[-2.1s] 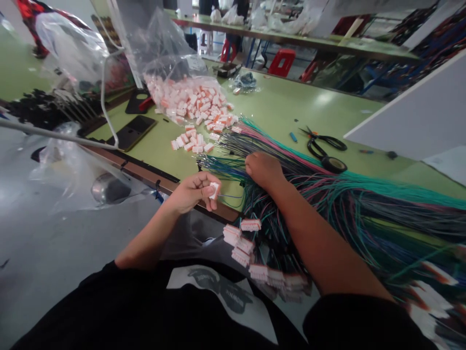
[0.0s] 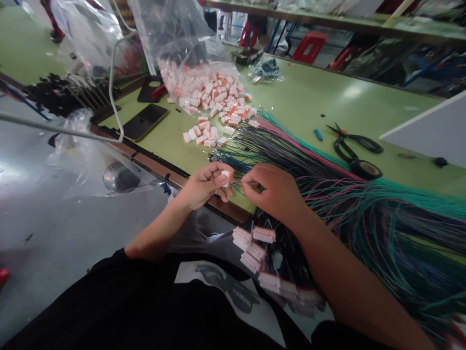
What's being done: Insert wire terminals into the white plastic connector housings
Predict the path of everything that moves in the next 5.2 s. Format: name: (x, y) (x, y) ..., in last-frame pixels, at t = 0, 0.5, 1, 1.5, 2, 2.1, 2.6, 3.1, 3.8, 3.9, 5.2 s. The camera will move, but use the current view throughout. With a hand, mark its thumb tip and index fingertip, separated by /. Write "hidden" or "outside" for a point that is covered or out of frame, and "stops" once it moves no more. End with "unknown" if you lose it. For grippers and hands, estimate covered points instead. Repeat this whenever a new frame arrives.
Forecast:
white and orange connector housing: (227, 178) (228, 179) (229, 180) (231, 183) (232, 188) (229, 189) (228, 188) (228, 177) (227, 175) (227, 176) (231, 184)
thin dark wire: (240, 182) (237, 184) (236, 186) (235, 187) (238, 192) hidden hidden hidden hidden hidden hidden
thin gray wire: hidden hidden hidden hidden hidden hidden (271, 148) (247, 163) (238, 177) (238, 177) hidden
left hand: (232, 177)/(231, 172) (233, 176)/(229, 175) (236, 179)/(230, 176) (242, 184)/(234, 180) (240, 186)/(235, 184) (236, 188)/(233, 185) (234, 186)/(234, 183) (233, 173)/(232, 172) (233, 172)/(231, 170) (234, 172)/(230, 170) (239, 182)/(235, 179)
right hand: (248, 181)/(247, 189) (245, 182)/(245, 193) (245, 185)/(243, 193) (240, 187)/(242, 197) (245, 188)/(243, 192) (266, 163)/(261, 164) (275, 153)/(273, 154) (249, 164)/(246, 165) (245, 178)/(246, 184) (246, 178)/(245, 183) (294, 157)/(289, 162)

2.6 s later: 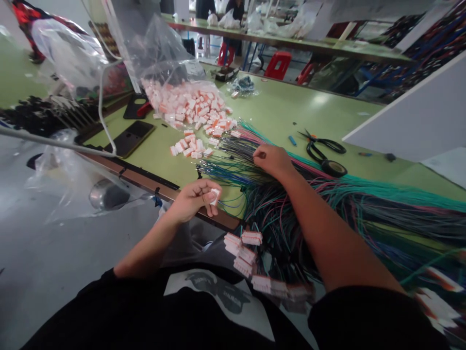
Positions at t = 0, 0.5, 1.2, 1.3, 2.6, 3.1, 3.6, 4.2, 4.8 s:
white and orange connector housing: (215, 196) (214, 186) (213, 184) (213, 185) (217, 192) (216, 189) stops
thin gray wire: (252, 156) (230, 172) (223, 185) (224, 185) hidden hidden hidden hidden hidden
thin gray wire: hidden hidden hidden hidden (267, 159) (242, 164) (227, 179) (226, 181) (226, 184)
left hand: (219, 194)/(220, 191) (217, 182)/(217, 181) (217, 181)/(216, 179) (218, 181)/(216, 179) (223, 190)/(221, 187) (222, 184)/(219, 184) (219, 183)/(218, 181) stops
right hand: (255, 159)/(254, 160) (232, 172)/(229, 174) (230, 185)/(231, 191) (231, 185)/(231, 190) (273, 162)/(269, 167) (244, 164)/(239, 164) (231, 180)/(228, 184) (234, 184)/(233, 187) (233, 184)/(233, 188)

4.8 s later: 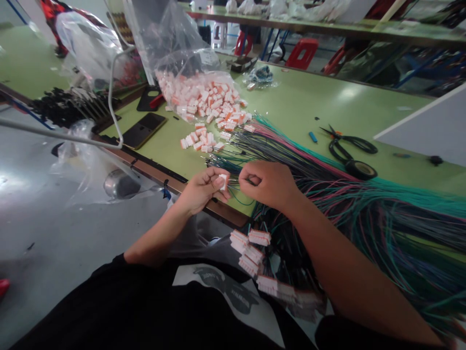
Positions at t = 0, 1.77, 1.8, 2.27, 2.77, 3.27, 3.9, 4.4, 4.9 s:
thin pink wire: hidden (300, 154) (300, 153) (314, 144) (351, 125) (239, 174) (238, 179) (238, 180) (235, 184)
right hand: (243, 181)/(243, 185) (305, 154)/(302, 155) (304, 153)/(301, 154) (313, 140)/(307, 143) (353, 121)/(342, 123) (243, 174)/(238, 176) (248, 179)/(245, 184) (245, 179)/(243, 185) (241, 185)/(238, 190)

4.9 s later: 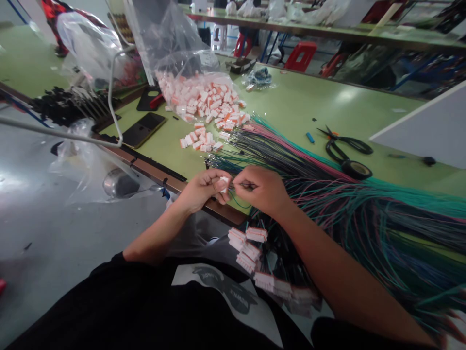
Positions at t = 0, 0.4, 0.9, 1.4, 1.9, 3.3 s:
thin pink wire: hidden hidden (288, 144) (295, 147) (341, 139) (235, 176)
right hand: (239, 183)/(237, 189) (235, 185)/(231, 190) (294, 144)/(288, 145) (294, 148)/(292, 153) (339, 122)/(327, 125) (242, 176)/(240, 182)

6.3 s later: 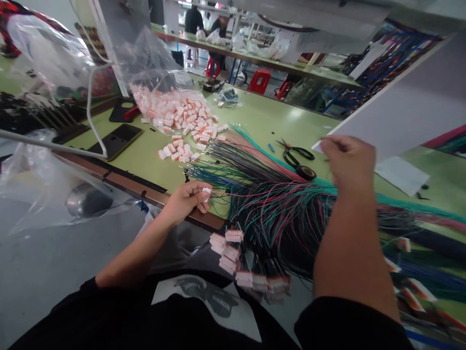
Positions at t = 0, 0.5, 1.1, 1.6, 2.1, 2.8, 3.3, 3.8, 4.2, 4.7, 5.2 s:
white and orange connector housing: (207, 193) (205, 188) (205, 188) (205, 189) (206, 189) (207, 191) (233, 161) (232, 144) (267, 150) (278, 149) (267, 147)
thin green wire: hidden (226, 174) (217, 184) (218, 187) (216, 190) (213, 192) hidden hidden hidden hidden hidden
left hand: (216, 194)/(212, 190) (212, 188)/(210, 184) (212, 187)/(209, 184) (211, 187)/(209, 185) (213, 189)/(210, 185) (214, 194)/(212, 191) (232, 161)/(236, 156) (247, 156)/(244, 169) (265, 167)/(261, 177) (260, 170)/(259, 168) (254, 165)/(253, 164)

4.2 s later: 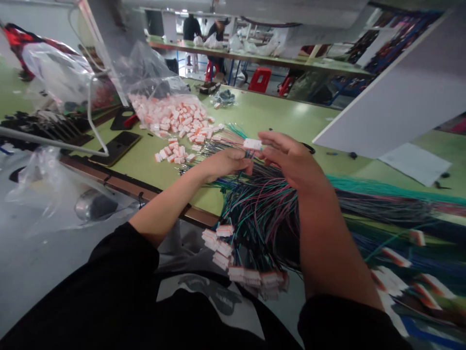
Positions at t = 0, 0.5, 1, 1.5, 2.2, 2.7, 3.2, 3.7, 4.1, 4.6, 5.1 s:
white and orange connector housing: (253, 145) (267, 144) (257, 143) (248, 136) (250, 136) (255, 137) (255, 140) (257, 143) (247, 137) (248, 140) hidden
black tape roll: (304, 167) (304, 167) (302, 167) (258, 163) (254, 161) (243, 145) (235, 141) (256, 172) (248, 160) (243, 168) hidden
left hand: (253, 162)/(249, 172) (252, 166)/(249, 164) (246, 162)/(244, 160) (238, 159)/(239, 155) (241, 154)/(239, 158) (243, 153)/(239, 158) (249, 157)/(241, 157) (249, 159)/(246, 159) (239, 154)/(241, 159) (243, 157)/(238, 162) (227, 149)/(229, 158)
right hand: (256, 150)/(250, 142) (263, 142)/(259, 143) (301, 161)/(299, 161) (253, 164)/(246, 165) (250, 162)/(249, 166) (246, 154)/(238, 155) (242, 157)/(237, 150) (250, 150)/(249, 153) (245, 161)/(238, 155) (237, 161)/(235, 164) (226, 169)/(227, 177)

